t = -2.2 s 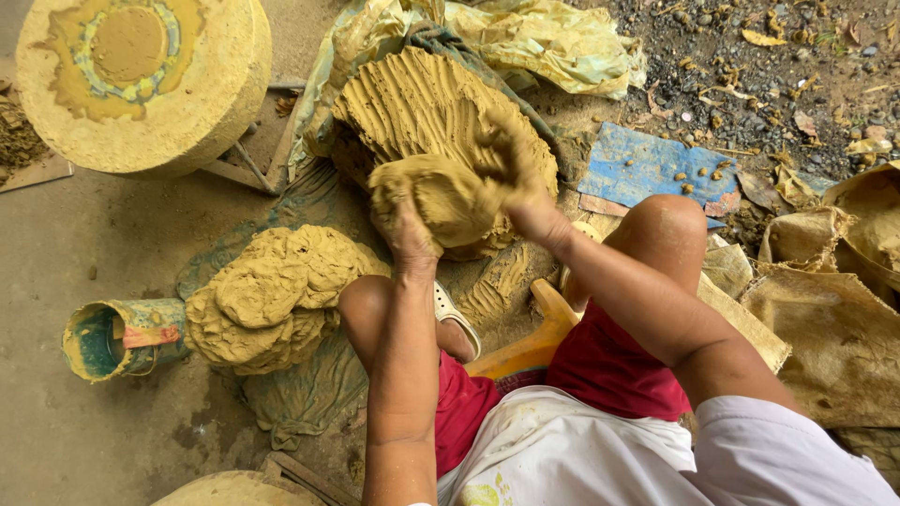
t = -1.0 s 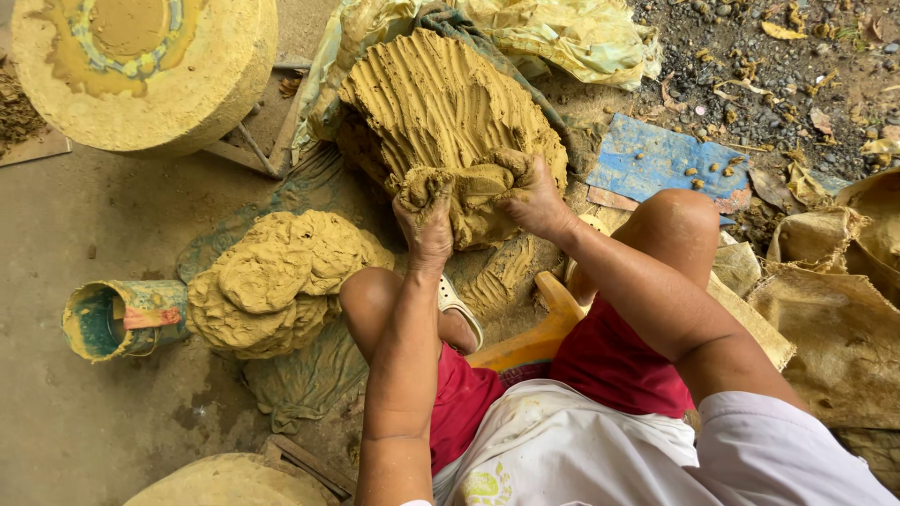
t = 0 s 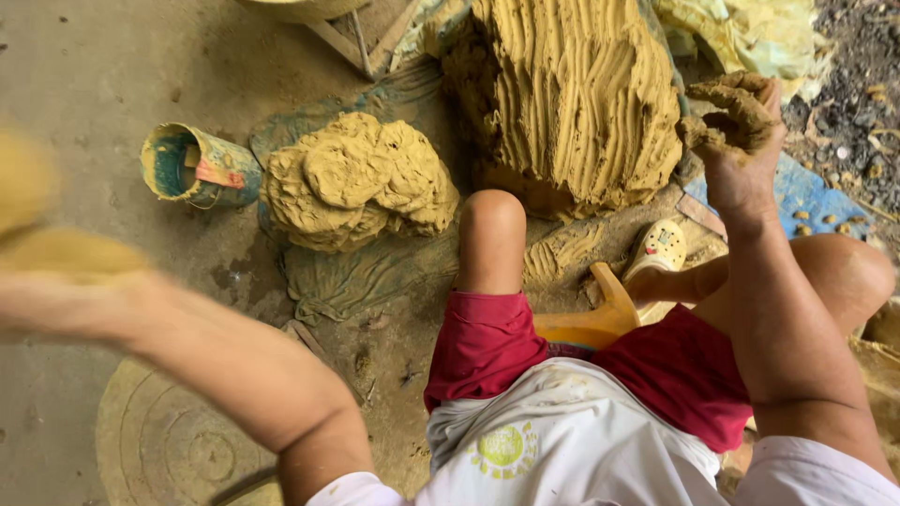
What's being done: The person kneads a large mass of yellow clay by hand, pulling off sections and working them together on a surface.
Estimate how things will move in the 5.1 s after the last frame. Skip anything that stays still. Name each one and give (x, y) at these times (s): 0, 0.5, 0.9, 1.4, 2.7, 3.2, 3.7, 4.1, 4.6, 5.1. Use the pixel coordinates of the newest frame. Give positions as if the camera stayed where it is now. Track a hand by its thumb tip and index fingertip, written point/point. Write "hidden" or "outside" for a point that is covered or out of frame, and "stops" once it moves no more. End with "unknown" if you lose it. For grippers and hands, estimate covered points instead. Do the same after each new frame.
kneaded lump of yellow clay: (35, 218) (331, 190) (347, 198) stops
left hand: (118, 175)/(109, 149) (340, 235)/(307, 213) (495, 159)/(472, 114) (545, 187)/(531, 158) (582, 221)/(580, 239) (579, 202)/(584, 214) (581, 204)/(584, 214) (588, 204)/(594, 215) (591, 223)/(600, 233) (577, 241)/(582, 252)
right hand: (696, 125)/(716, 94) (669, 132)/(678, 115) (644, 149)/(653, 124) (618, 200)/(660, 159) (629, 185)/(631, 171) (601, 199)/(622, 172) (615, 180)/(613, 182) (618, 188)/(618, 179) (600, 213)/(619, 196) (597, 235)/(619, 233)

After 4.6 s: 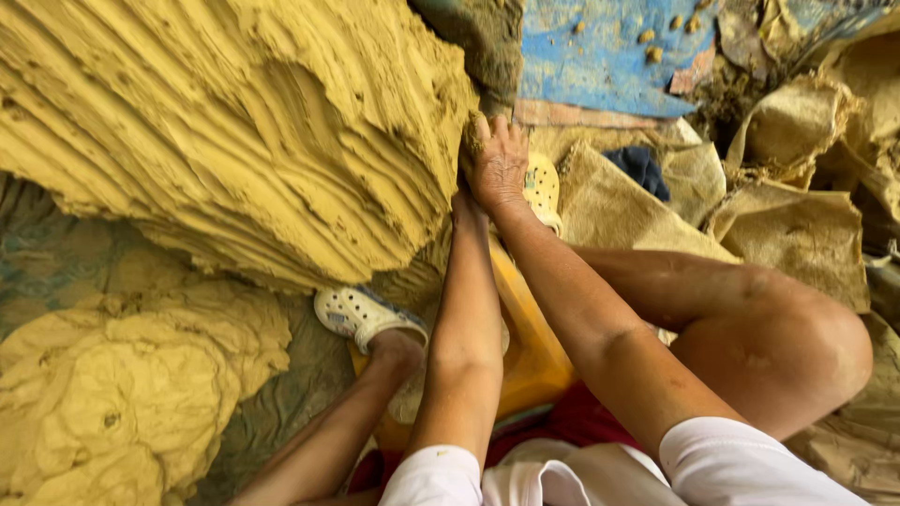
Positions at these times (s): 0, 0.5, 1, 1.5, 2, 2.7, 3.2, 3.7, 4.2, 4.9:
kneaded lump of yellow clay: hidden hidden hidden hidden hidden hidden hidden (471, 141) (510, 170) (259, 283)
left hand: (458, 154)/(475, 149) (454, 192)/(466, 188) (305, 130)/(257, 109) (472, 221)/(467, 208) (427, 192)/(435, 195) (435, 166)/(450, 163) (432, 152)/(445, 153) (440, 164)/(448, 170) (462, 215)/(421, 160) (187, 324)/(149, 262)
right hand: (464, 154)/(477, 119) (475, 194)/(501, 173) (445, 83)/(466, 80) (439, 160)/(448, 88) (420, 124)/(430, 57) (463, 111)/(454, 78) (474, 126)/(465, 75) (464, 145)/(481, 111) (537, 144)/(537, 130) (370, 285)/(358, 212)

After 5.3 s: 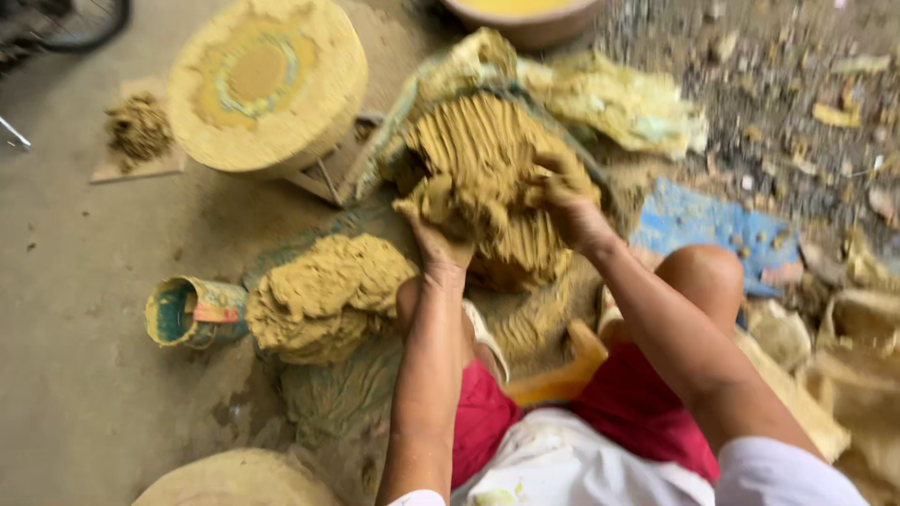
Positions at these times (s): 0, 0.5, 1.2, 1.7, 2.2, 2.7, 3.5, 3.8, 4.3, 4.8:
kneaded lump of yellow clay: (464, 201) (475, 189) (466, 193) (465, 201) (447, 206) (452, 210) (473, 179) (486, 195) (468, 222) (485, 202)
left hand: (410, 203)/(450, 184) (477, 221)/(448, 166) (428, 206)/(439, 183) (438, 191)/(437, 176) (410, 196)/(416, 173) (417, 199)/(434, 177) (449, 197)/(442, 169) (482, 204)/(463, 170) (446, 195)/(449, 212) (449, 215)/(449, 173)
right hand: (545, 176)/(530, 151) (493, 207)/(501, 167) (509, 212)/(493, 151) (497, 234)/(496, 150) (488, 215)/(502, 182) (500, 189)/(491, 195) (497, 186)/(533, 144) (499, 191)/(501, 165) (489, 193)/(496, 144) (506, 196)/(511, 158)

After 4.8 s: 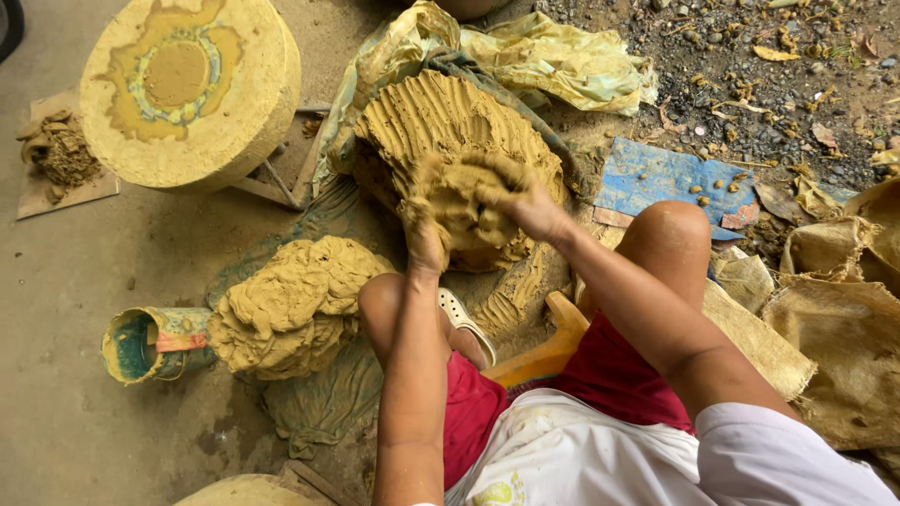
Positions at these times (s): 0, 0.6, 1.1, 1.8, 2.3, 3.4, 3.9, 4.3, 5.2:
kneaded lump of yellow clay: (461, 197) (453, 207) (444, 215) (463, 192) (452, 200) (443, 199) (470, 184) (463, 197) (431, 202)
left hand: (423, 211)/(424, 168) (421, 207)/(397, 167) (396, 191)/(407, 205) (425, 190)/(405, 168) (410, 197)/(418, 181) (391, 207)/(392, 193) (455, 209)/(420, 162) (451, 198)/(439, 176) (406, 186)/(402, 176)
right hand: (481, 189)/(487, 151) (453, 207)/(458, 162) (480, 176)/(475, 150) (459, 208)/(482, 175) (462, 204)/(503, 171) (446, 236)/(470, 139) (501, 182)/(507, 161) (476, 199)/(498, 156) (445, 218)/(448, 184)

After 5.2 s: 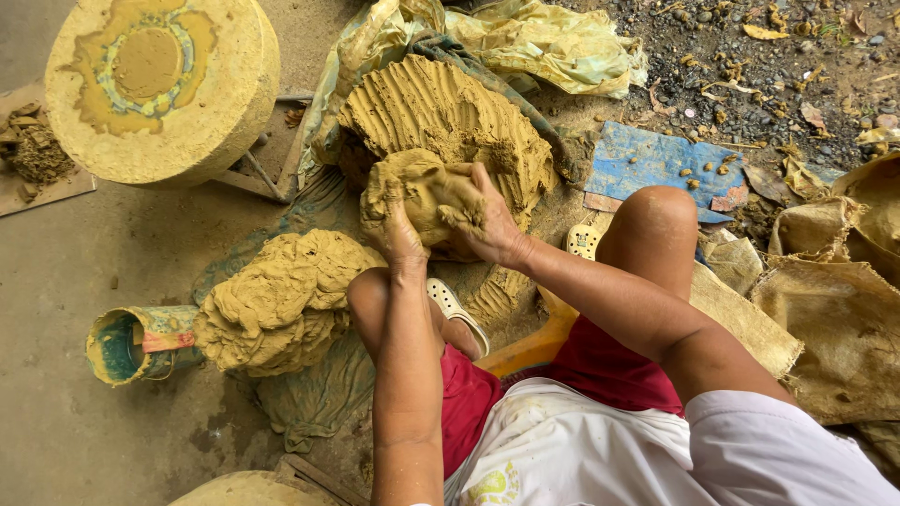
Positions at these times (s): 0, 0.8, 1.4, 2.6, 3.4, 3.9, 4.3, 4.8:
kneaded lump of yellow clay: (419, 197) (422, 201) (404, 200) (459, 173) (426, 192) (453, 172) (442, 197) (426, 203)
left hand: (393, 181)/(388, 170) (406, 187)/(397, 182) (385, 186)/(372, 173) (460, 199)/(389, 152) (407, 179)/(402, 181) (405, 191)/(406, 160) (409, 218)/(394, 186) (391, 193)/(394, 177)
right hand: (434, 213)/(437, 178) (442, 223)/(450, 181) (507, 220)/(502, 214) (478, 168)/(472, 145) (460, 196)/(488, 117) (484, 186)/(498, 167) (466, 194)/(488, 151) (460, 214)/(452, 150)

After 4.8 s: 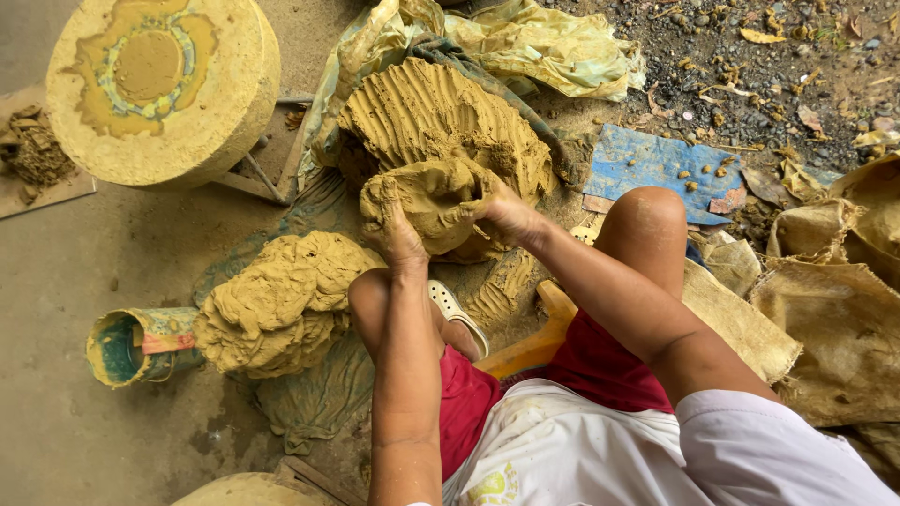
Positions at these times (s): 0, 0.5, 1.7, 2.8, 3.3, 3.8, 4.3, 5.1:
kneaded lump of yellow clay: (425, 204) (423, 202) (433, 217) (435, 226) (437, 230) (430, 228) (408, 220) (449, 199)
left hand: (390, 194)/(393, 178) (400, 193)/(396, 172) (404, 186)/(413, 195) (396, 197)/(415, 218) (407, 196)/(424, 205) (387, 209)/(419, 211) (333, 227)/(336, 202) (455, 213)/(430, 169)
right hand: (458, 215)/(450, 151) (435, 231)/(448, 167) (453, 225)/(442, 163) (431, 230)/(426, 193) (445, 225)/(435, 196) (466, 227)/(462, 228) (549, 133)/(546, 135) (467, 200)/(462, 156)

